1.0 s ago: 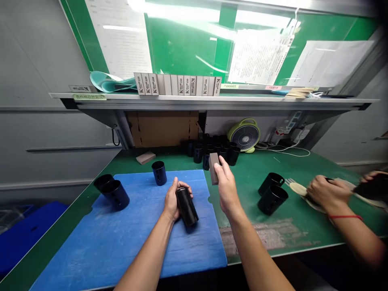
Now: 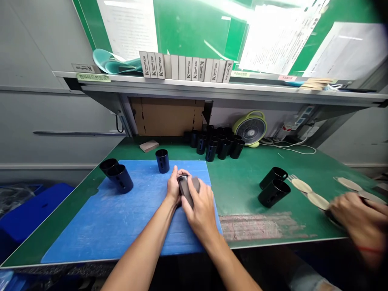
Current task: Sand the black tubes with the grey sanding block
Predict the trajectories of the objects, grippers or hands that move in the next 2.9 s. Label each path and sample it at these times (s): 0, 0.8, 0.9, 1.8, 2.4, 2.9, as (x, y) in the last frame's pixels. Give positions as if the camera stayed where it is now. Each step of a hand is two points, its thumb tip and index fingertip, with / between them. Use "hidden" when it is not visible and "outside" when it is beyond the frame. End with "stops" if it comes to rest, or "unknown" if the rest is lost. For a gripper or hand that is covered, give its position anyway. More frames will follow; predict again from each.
grey sanding block: (190, 190) (184, 182) (187, 185) (195, 214) (193, 205) (185, 184)
glossy black tube: (184, 186) hidden hidden (187, 193) (185, 190) hidden
right hand: (186, 205)/(189, 185) (186, 203)/(187, 184) (186, 204)/(186, 185) (189, 209)/(187, 188) (189, 207)/(187, 187) (187, 192)/(188, 175)

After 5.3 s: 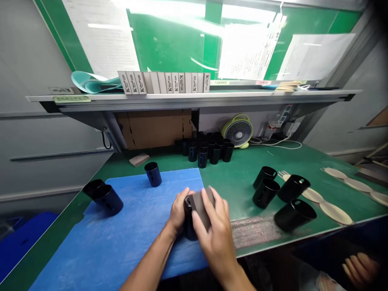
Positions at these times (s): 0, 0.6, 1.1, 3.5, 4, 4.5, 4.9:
grey sanding block: (202, 207) (197, 195) (217, 199) (206, 231) (213, 225) (183, 200) (191, 221)
glossy black tube: hidden (189, 220) (189, 213) (185, 209) (183, 206) stops
right hand: (195, 207)/(199, 183) (195, 209)/(200, 185) (210, 202)/(226, 183) (207, 242)/(206, 215) (211, 233)/(217, 207) (181, 213)/(181, 191) (184, 211)/(182, 191)

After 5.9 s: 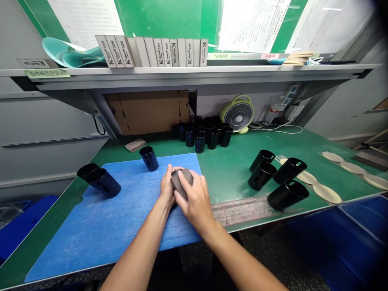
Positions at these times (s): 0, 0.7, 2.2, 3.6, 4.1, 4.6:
grey sanding block: (182, 182) (221, 223) (229, 193) hidden hidden hidden
glossy black tube: (175, 178) (179, 189) (190, 197) hidden hidden hidden
left hand: (172, 165)/(180, 170) (170, 168)/(180, 164) (197, 204)/(194, 190) unknown
right hand: (182, 196)/(182, 174) (219, 229)/(224, 203) (229, 193)/(232, 179) unknown

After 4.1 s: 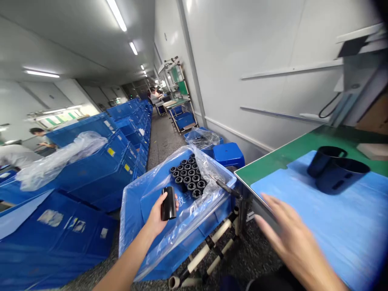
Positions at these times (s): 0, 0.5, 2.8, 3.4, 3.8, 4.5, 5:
glossy black tube: (168, 204) (144, 203) hidden hidden hidden hidden hidden
long black hand tool: (226, 188) (217, 194) hidden hidden hidden hidden (276, 205)
left hand: (169, 194)/(174, 192) (139, 194)/(147, 194) unknown

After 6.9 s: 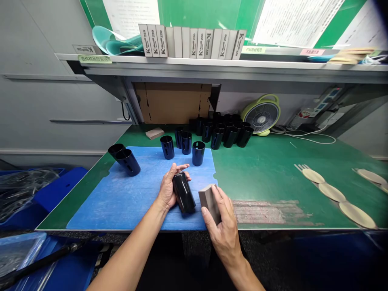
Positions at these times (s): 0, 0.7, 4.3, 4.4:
grey sanding block: (210, 205) (216, 203) (187, 199) (193, 213)
glossy black tube: (184, 193) (186, 195) (180, 185) (185, 190)
right hand: (207, 209)/(214, 187) (211, 213)/(215, 191) (185, 210)/(181, 190) (186, 206)/(182, 188)

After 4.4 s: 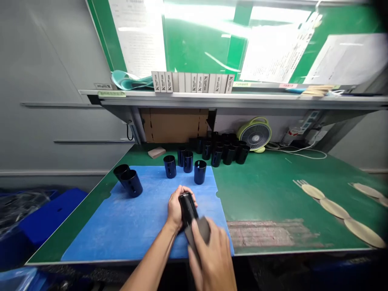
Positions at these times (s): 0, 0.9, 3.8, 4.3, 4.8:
grey sanding block: (198, 234) (194, 222) (185, 197) (195, 215) (192, 218)
glossy black tube: (188, 209) (185, 203) hidden (186, 201) hidden
right hand: (190, 227)/(186, 207) (189, 239)/(189, 213) (189, 220)/(191, 200) (190, 217)/(191, 198) (190, 222)/(190, 202)

